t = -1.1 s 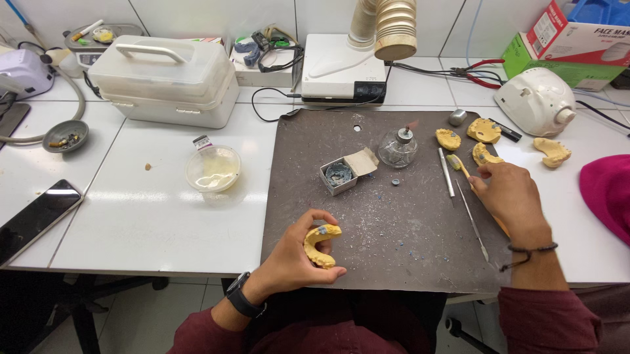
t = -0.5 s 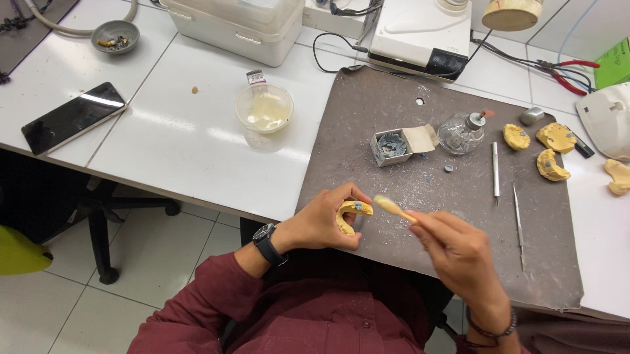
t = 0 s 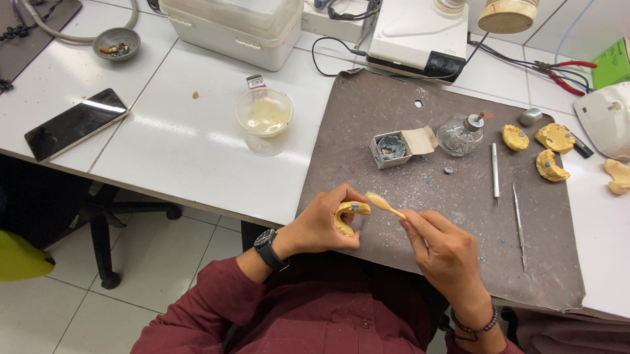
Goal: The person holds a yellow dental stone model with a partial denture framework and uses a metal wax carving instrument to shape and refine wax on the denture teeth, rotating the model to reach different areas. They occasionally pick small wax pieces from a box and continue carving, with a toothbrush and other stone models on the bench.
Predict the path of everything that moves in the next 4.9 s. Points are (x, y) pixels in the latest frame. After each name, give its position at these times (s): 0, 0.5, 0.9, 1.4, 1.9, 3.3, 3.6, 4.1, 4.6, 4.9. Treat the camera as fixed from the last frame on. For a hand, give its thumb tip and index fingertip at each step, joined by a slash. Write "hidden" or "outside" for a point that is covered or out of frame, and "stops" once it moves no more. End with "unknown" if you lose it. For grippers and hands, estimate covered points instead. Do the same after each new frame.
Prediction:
yellow-orange toothbrush: (409, 219) (417, 208) (535, 191) (531, 194) stops
thin metal wax carving instrument: (519, 226) (519, 226) (519, 226) (528, 232) (410, 222) (395, 237) (396, 238) (394, 239) (394, 238) (412, 237)
left hand: (359, 236)/(361, 205) (357, 237)/(359, 204) (363, 239)/(362, 201) (369, 244)/(374, 197) (365, 225)/(352, 187) (360, 221)/(346, 189) stops
right hand: (399, 226)/(398, 214) (416, 214)/(417, 204) (523, 219)/(547, 215) (530, 223)/(526, 223) (367, 206)/(371, 197) (353, 215)/(362, 216) (354, 214)/(364, 215) (350, 217)/(359, 217) (352, 217)/(359, 217) (373, 209)/(381, 205)

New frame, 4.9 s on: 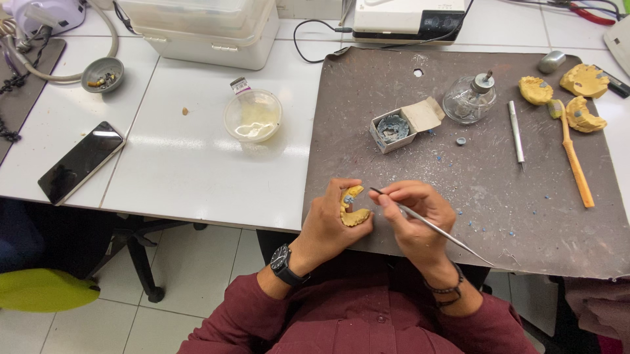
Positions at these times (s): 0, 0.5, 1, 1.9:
yellow horseshoe-shaped dental model with blue wax: (349, 207) (359, 206) (370, 116) (393, 157)
thin metal wax carving instrument: (431, 226) (616, 191) outside (554, 131)
left hand: (373, 216)/(356, 182) (389, 226)/(380, 182) (407, 140)/(396, 87) (421, 182)/(419, 133)
right hand: (385, 197)/(393, 193) (588, 164)/(562, 155) outside/(617, 34) (539, 81)/(506, 99)

